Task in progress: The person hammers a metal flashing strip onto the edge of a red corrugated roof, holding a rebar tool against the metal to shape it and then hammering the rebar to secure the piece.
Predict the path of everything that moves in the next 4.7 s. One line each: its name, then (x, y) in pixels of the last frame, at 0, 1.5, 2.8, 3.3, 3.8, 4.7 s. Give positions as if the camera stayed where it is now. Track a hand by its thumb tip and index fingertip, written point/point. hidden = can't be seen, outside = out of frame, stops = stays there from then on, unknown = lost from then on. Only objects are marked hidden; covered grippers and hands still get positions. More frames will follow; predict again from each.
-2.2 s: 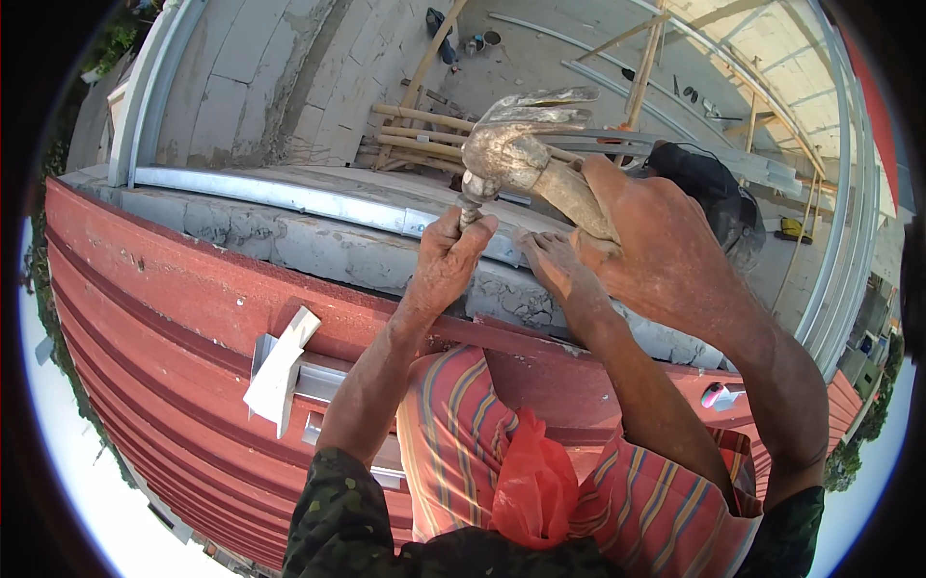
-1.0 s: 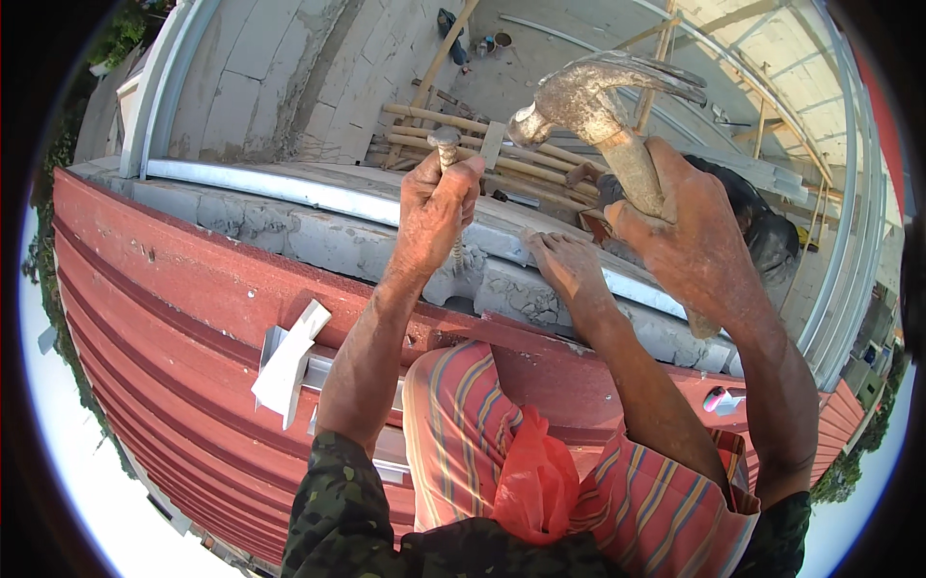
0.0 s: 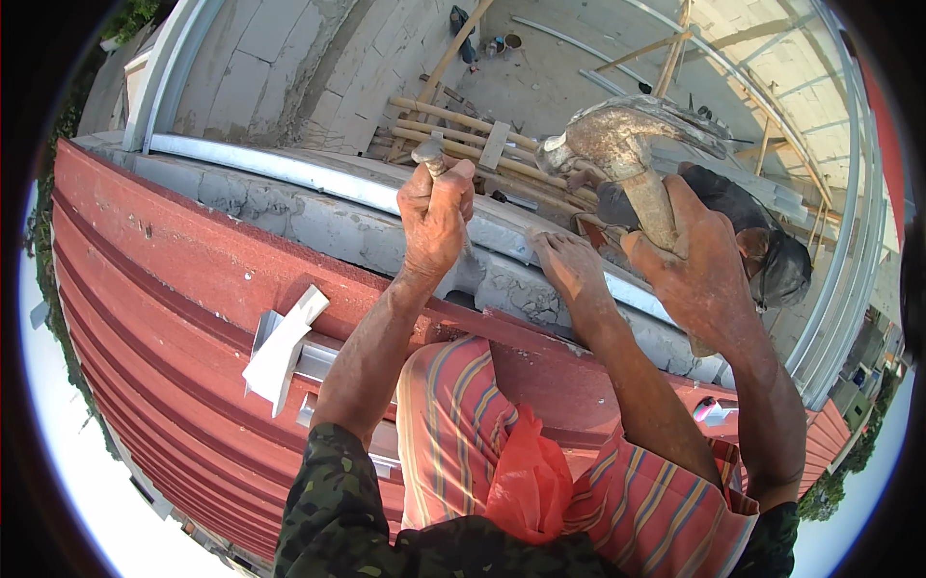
claw hammer with wooden handle: (644, 191) (621, 217) (584, 118) (621, 64) (602, 56) (582, 68)
steel rebar chisel: (446, 202) (442, 204) (482, 199) (480, 202) (472, 199) (470, 205)
left hand: (468, 162)/(458, 191) (470, 180)/(468, 208) (528, 170)/(515, 188) (518, 159)/(500, 182) (504, 149)/(491, 173) (502, 151)/(481, 173)
right hand: (638, 241)/(656, 212) (616, 264)/(636, 240) (604, 173)/(622, 150) (613, 134)/(631, 110) (588, 111)/(612, 90) (577, 103)/(594, 93)

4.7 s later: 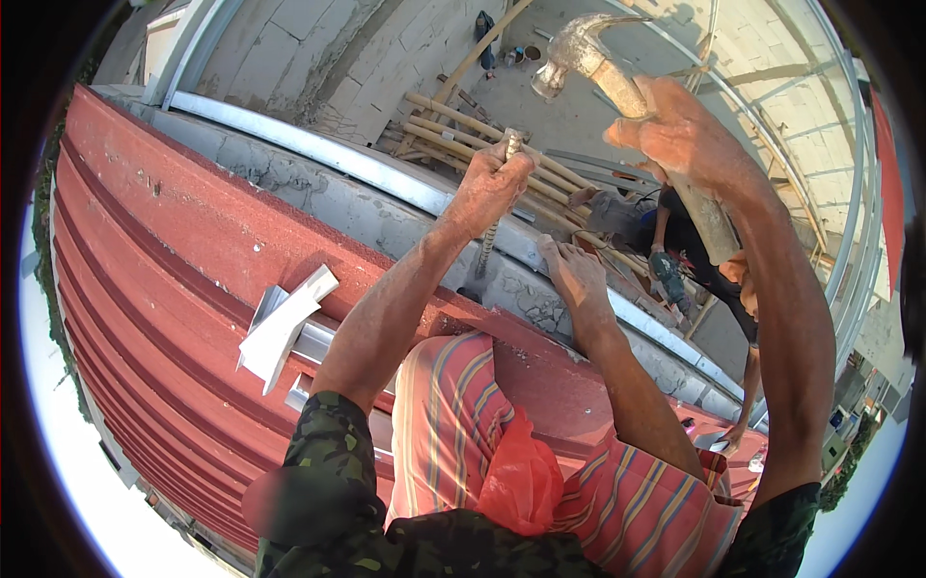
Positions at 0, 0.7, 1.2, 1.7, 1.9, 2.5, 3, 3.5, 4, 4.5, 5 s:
claw hammer with wooden handle: (625, 95) (642, 125) (674, 144) (783, 361) (768, 364) (774, 384) (664, 313) (712, 314) (789, 324) (656, 351) (743, 346)
steel rebar chisel: (496, 205) (467, 208) (496, 216) (543, 283) (540, 288) (533, 282) (520, 276) (442, 234) (506, 265) (525, 291) (545, 298)
left hand: (533, 159)/(511, 177) (499, 166)/(483, 190) (530, 184)/(514, 204) (602, 299)/(606, 279) (590, 310)/(596, 288) (575, 289)/(573, 274) (551, 262)/(537, 262) (468, 198)/(445, 235) (547, 256)/(526, 260) (575, 291)/(563, 285) (591, 327)/(599, 310)
right hand: (618, 127)/(630, 120) (626, 162)/(650, 147) (651, 185)/(671, 185) (740, 358)/(753, 346) (729, 363)/(738, 362) (699, 370)/(709, 348) (645, 319)/(659, 293) (677, 330)/(699, 303) (713, 310)/(732, 310) (660, 353)/(671, 344) (699, 345)/(720, 340)

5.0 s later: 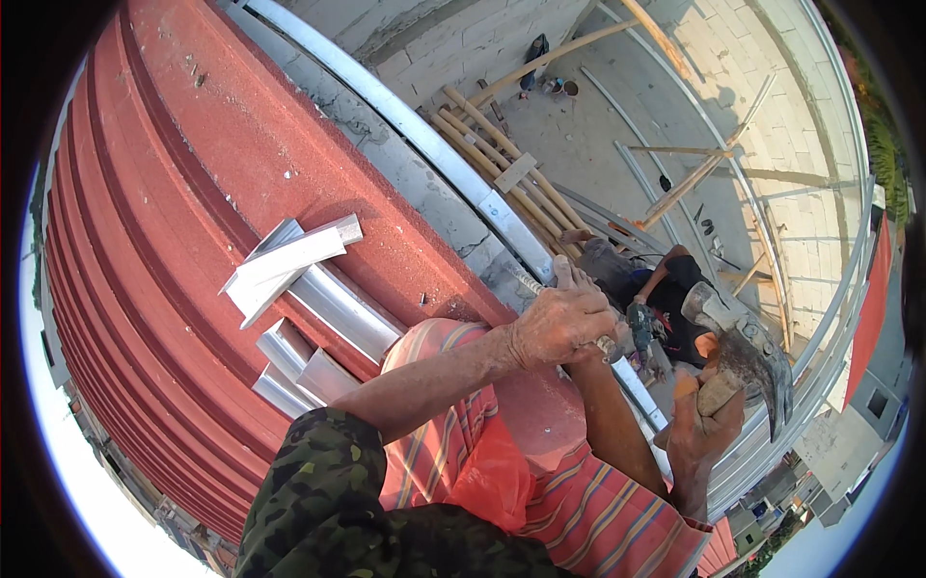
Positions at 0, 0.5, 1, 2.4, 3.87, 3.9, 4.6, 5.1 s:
claw hammer with wooden handle: (721, 387) (764, 415) (655, 386) (674, 373) (670, 230) (672, 225) (689, 260) (700, 281)
steel rebar chisel: (561, 309) (560, 297) (554, 301) (547, 220) (530, 222) (520, 218) (531, 238) (517, 183)
left hand: (592, 346)/(608, 331) (584, 314)/(596, 305) (587, 324)/(592, 305) (582, 220)/(565, 233) (557, 189)/(533, 200) (547, 180)/(523, 193) (566, 221)/(541, 224) (529, 130)/(505, 155)
right hand: (684, 380)/(702, 379) (712, 389)/(725, 390) (646, 389)/(663, 372) (647, 386)/(668, 356) (665, 271)/(687, 263) (662, 272)/(685, 264) (671, 288)/(686, 268) (679, 302)/(697, 292)

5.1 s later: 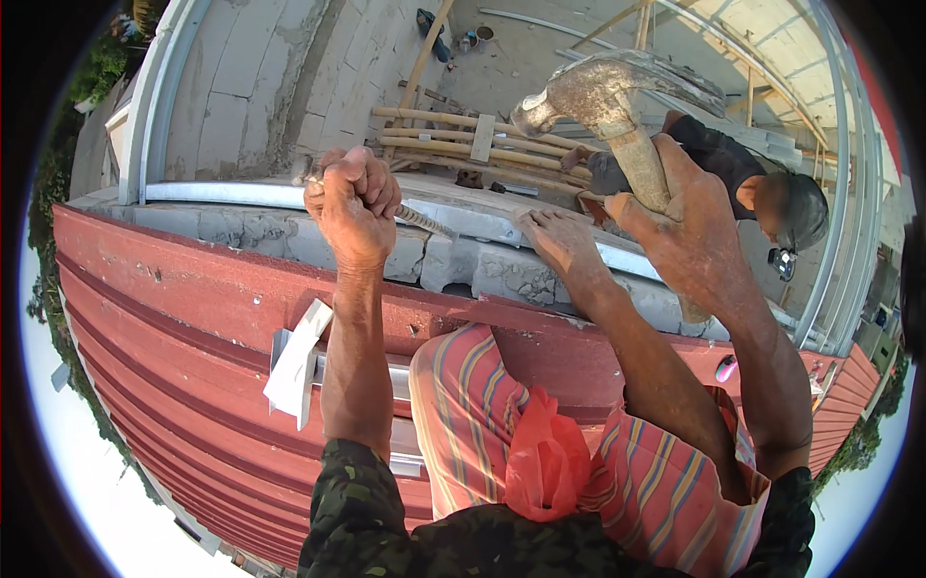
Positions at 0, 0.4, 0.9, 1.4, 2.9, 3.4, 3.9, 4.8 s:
claw hammer with wooden handle: (637, 159) (646, 181) (652, 201) (744, 276) (675, 440) (665, 421) (658, 424) (646, 430)
steel rebar chisel: (376, 204) (419, 226) (406, 200) (411, 212) (271, 323) (263, 303) (271, 300) (280, 289)
left hand: (346, 155)/(348, 190) (421, 184)/(410, 213) (410, 156)/(393, 189) (383, 168)/(381, 202) (278, 305)/(269, 302) (272, 290)/(271, 294) (293, 287)/(282, 284) (402, 302)/(386, 252)
right hand: (623, 200)/(643, 172) (630, 215)/(648, 190) (635, 233)/(651, 201) (705, 292)/(721, 282) (657, 432)/(659, 434) (645, 418)/(646, 414) (541, 235)/(521, 211) (638, 412)/(653, 411)

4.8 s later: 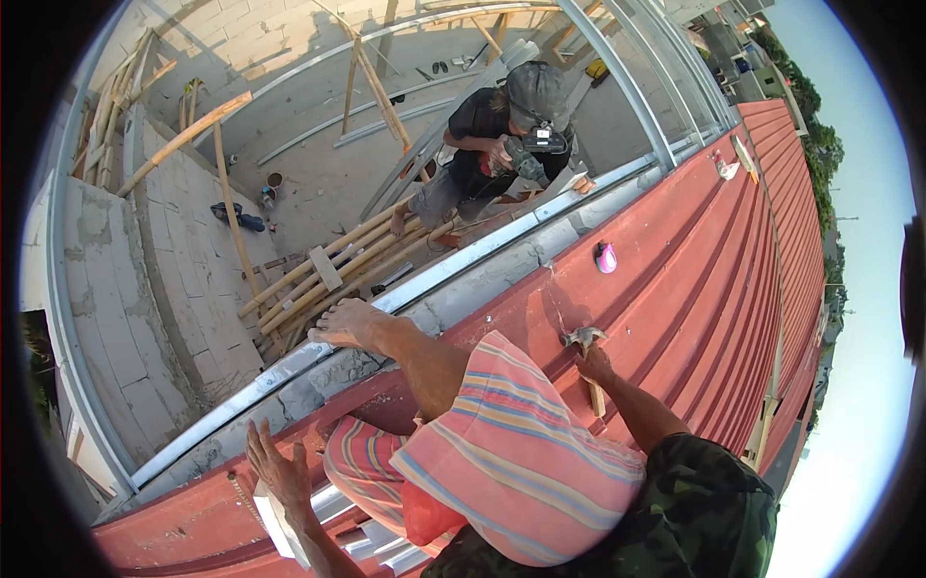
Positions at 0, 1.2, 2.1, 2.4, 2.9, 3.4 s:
left hand: (296, 442)/(262, 421) (313, 430)/(289, 402) (302, 430)/(280, 402) (300, 432)/(278, 403) (293, 442)/(270, 411) (292, 445)/(272, 416)
right hand: (577, 357)/(592, 342) (571, 356)/(575, 347) (569, 359)/(570, 350) (565, 361)/(573, 347) (571, 371)/(579, 351) (613, 257)/(616, 247)

